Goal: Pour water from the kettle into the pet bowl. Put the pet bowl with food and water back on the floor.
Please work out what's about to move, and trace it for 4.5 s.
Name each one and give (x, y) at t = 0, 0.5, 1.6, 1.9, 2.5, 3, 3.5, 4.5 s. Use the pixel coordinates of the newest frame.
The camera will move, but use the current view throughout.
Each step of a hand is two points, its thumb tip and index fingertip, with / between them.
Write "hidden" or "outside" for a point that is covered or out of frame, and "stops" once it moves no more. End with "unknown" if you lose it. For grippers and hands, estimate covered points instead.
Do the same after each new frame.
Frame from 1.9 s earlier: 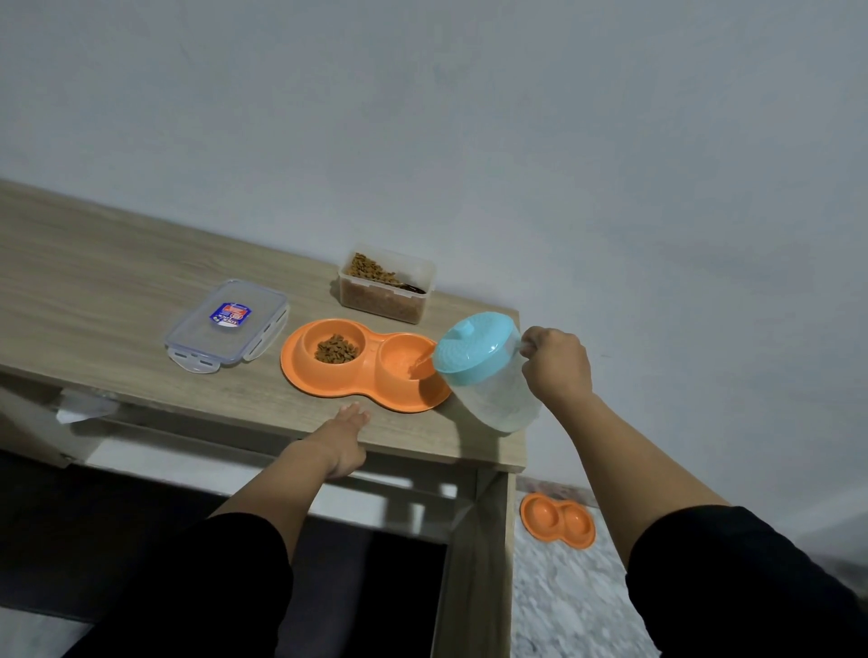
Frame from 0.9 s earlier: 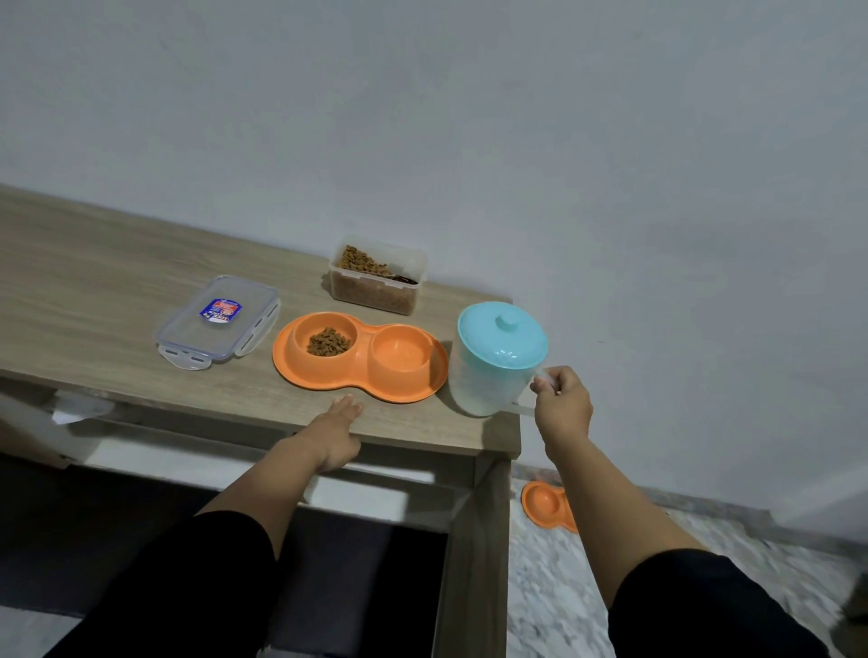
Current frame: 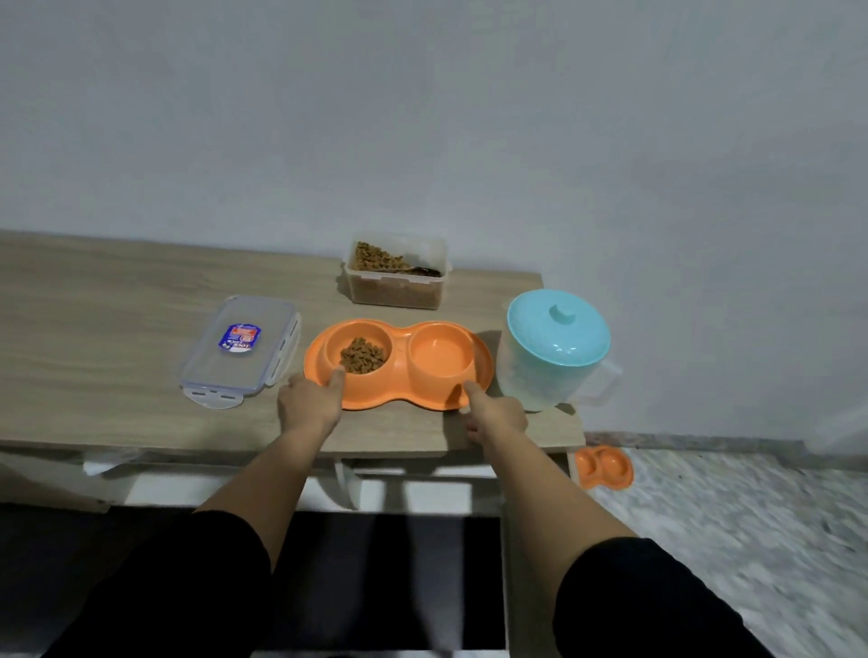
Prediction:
orange double pet bowl: (399, 364) (390, 376) (613, 551) (783, 632) (837, 553) (789, 466) (699, 440) (547, 468)
left hand: (338, 366)/(307, 387) (338, 364)/(306, 370) (541, 504)/(505, 483) (686, 579)/(635, 559) (772, 523)/(700, 498) (752, 471)/(715, 482) (673, 449)/(639, 448) (538, 476)/(526, 486)
right hand: (460, 378)/(476, 405) (432, 383)/(466, 414) (723, 656)/outside outside outside outside (775, 455)/(778, 463) (580, 476)/(589, 481)

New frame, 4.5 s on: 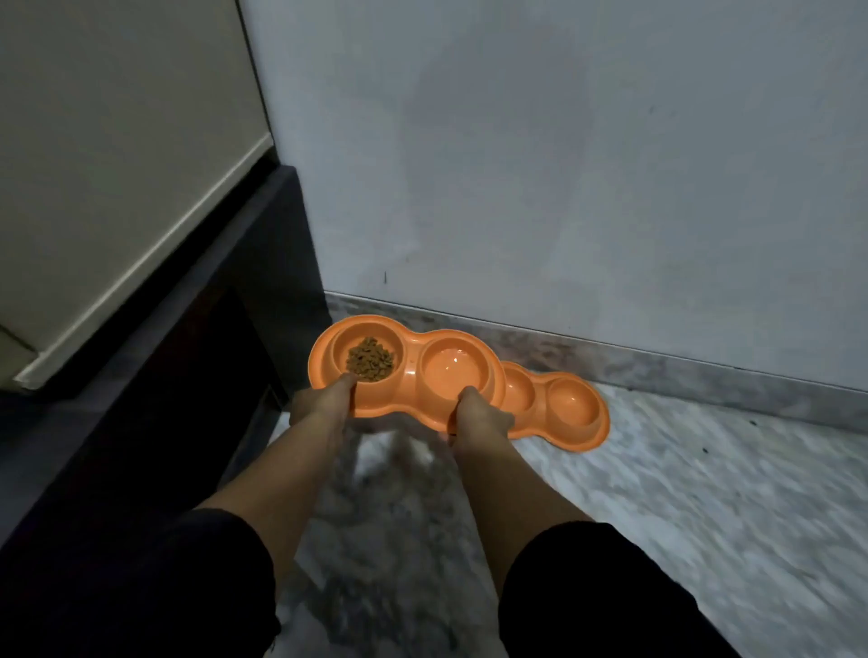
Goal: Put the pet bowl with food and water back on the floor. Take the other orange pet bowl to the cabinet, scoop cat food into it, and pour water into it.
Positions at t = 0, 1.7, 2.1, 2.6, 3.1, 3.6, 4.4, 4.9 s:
orange double pet bowl: (408, 372) (386, 376) stops
orange double pet bowl: (545, 406) (545, 406) (545, 406) (552, 388) (682, 319) hidden hidden hidden

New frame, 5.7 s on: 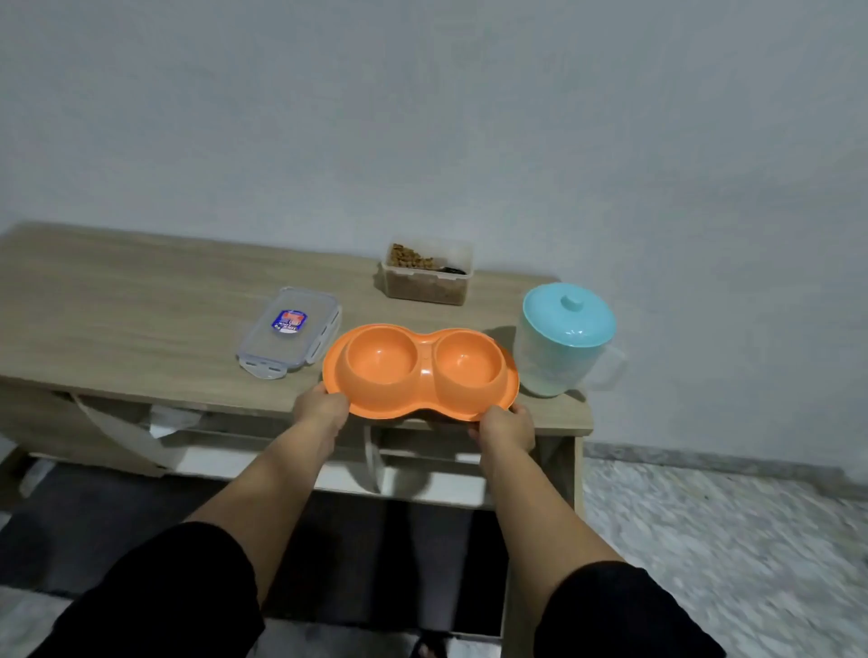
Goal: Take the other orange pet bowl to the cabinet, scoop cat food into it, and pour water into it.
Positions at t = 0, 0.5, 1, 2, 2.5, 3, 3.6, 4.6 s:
clear plastic container of cat food: (427, 273) (427, 273) (427, 273) (426, 268) (420, 258) (348, 278) (292, 308) (291, 322)
metal spoon: hidden hidden hidden (419, 252) (419, 252) (419, 252) (309, 343) (391, 307)
left hand: (340, 399)/(352, 393) (344, 382)/(351, 371) (350, 378)/(344, 365) (372, 250)/(383, 280) (359, 235)/(372, 269) (301, 247)/(298, 249) (246, 269)/(265, 271) (244, 323)/(232, 302)
right hand: (491, 414)/(503, 396) (477, 400)/(484, 387) (469, 399)/(475, 385) (461, 273)/(466, 294) (462, 265)/(458, 276) (405, 273)/(395, 297) (276, 317)/(264, 313) (398, 267)/(375, 283)

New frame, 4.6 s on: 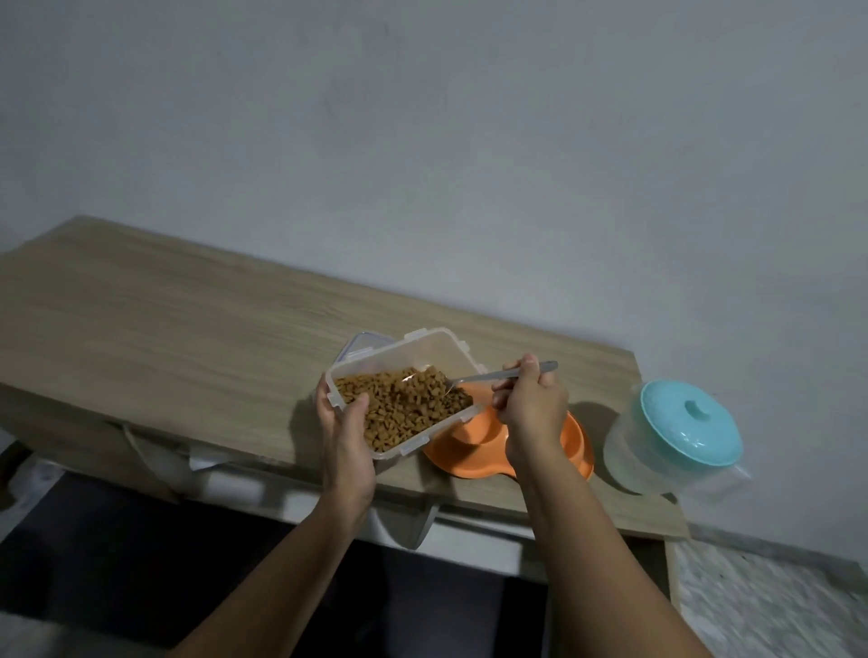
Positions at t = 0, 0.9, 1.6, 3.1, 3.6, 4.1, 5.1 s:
clear plastic container of cat food: (403, 395) (377, 417) (393, 419) (376, 421) (387, 428) (394, 435) (366, 421)
metal spoon: (486, 376) (522, 378) (441, 370) (510, 393) (460, 346) (432, 372) (489, 363)
left hand: (363, 398)/(344, 367) (349, 439)/(293, 434) (361, 440)/(306, 423) (344, 443)/(294, 431) (355, 453)/(300, 430) (368, 455)/(309, 427) (330, 446)/(282, 435)
right hand: (534, 356)/(508, 371) (580, 368)/(554, 377) (479, 354)/(463, 363) (550, 382)/(533, 388) (513, 348)/(494, 348) (473, 369)/(457, 372) (549, 366)/(538, 367)

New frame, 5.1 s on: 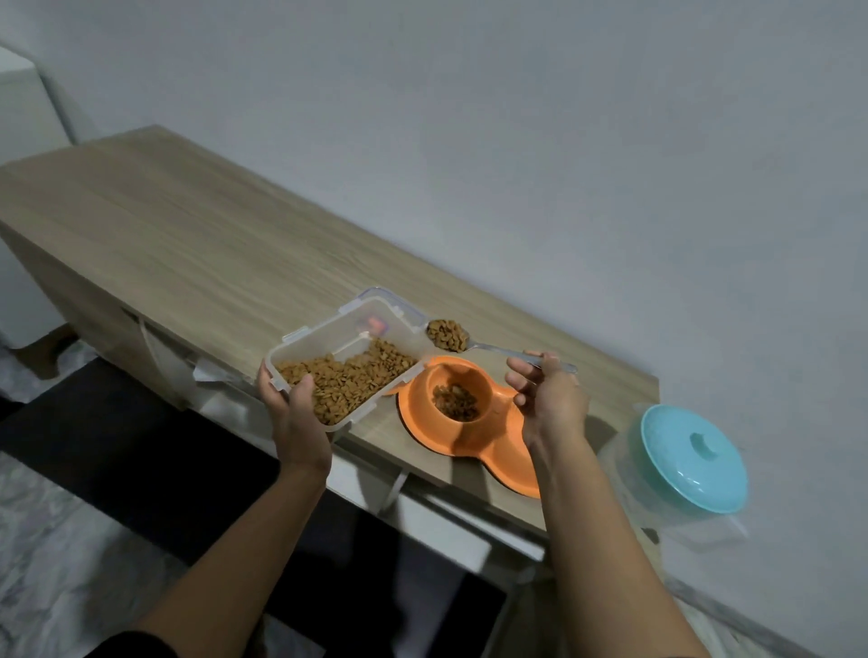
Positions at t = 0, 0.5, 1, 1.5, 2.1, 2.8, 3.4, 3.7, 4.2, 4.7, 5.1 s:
clear pitcher with blue lid: (674, 468) (674, 468) (674, 468) (674, 468) (674, 468) (674, 468) (674, 468) (674, 468) (674, 468) (662, 470) (655, 469)
clear plastic container of cat food: (347, 365) (347, 365) (362, 378) (356, 388) (464, 347) (518, 318) stops
metal spoon: (496, 349) (501, 362) (377, 357) (523, 306) (523, 306) (523, 306) (523, 306) (523, 306) hidden hidden hidden
left hand: (304, 377)/(263, 355) (304, 378)/(267, 356) (317, 376)/(285, 347) (302, 387)/(289, 356) (421, 331)/(397, 310) (484, 288)/(479, 287) (471, 271)/(474, 290) (492, 306)/(496, 301) (514, 481)/(516, 462) (500, 525)/(488, 473) (489, 534)/(488, 476)
right hand: (549, 357)/(536, 356) (520, 357)/(510, 357) (372, 391)/(357, 374) (425, 378)/(432, 340) (525, 367)/(505, 386) (558, 342)/(550, 346) (583, 321)/(599, 334) (600, 302)/(618, 303) (712, 461)/(720, 437) (738, 529)/(728, 515) (752, 533)/(725, 509)

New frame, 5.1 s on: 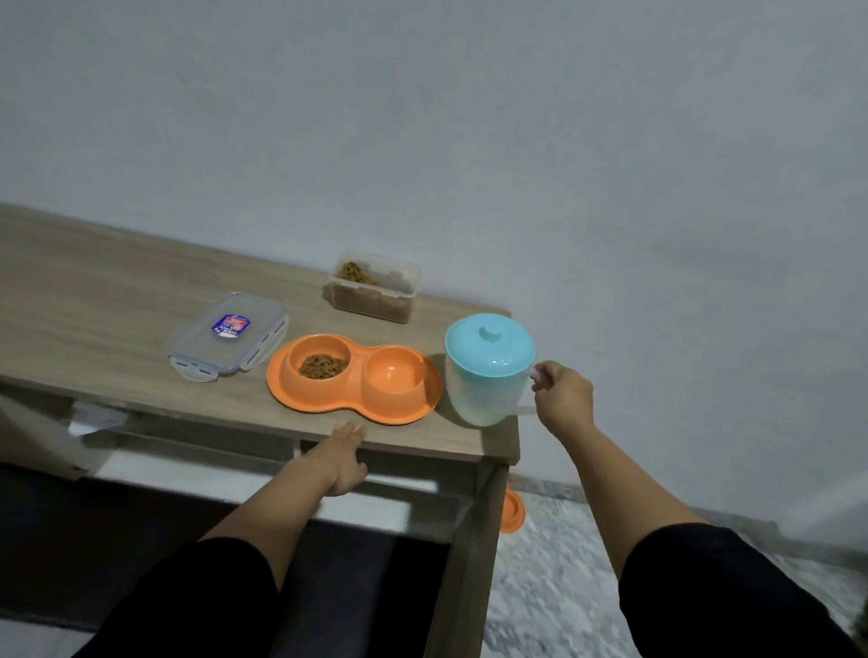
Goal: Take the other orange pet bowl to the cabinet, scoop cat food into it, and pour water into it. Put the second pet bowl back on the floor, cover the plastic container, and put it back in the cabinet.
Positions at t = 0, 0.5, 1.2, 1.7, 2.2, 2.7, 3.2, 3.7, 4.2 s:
left hand: (364, 462)/(361, 418) (362, 462)/(362, 420) (363, 461)/(361, 419) (364, 461)/(362, 419) (362, 461)/(363, 419) (362, 461)/(363, 420) (347, 428)/(345, 414) (297, 369)/(267, 390) (308, 361)/(285, 379)
right hand: (550, 384)/(534, 376) (540, 366)/(519, 359) (532, 352)/(515, 345) (533, 352)/(514, 344) (533, 349)/(516, 342) (553, 389)/(537, 371) (534, 413)/(561, 413) (424, 404)/(425, 422) (398, 384)/(418, 414)

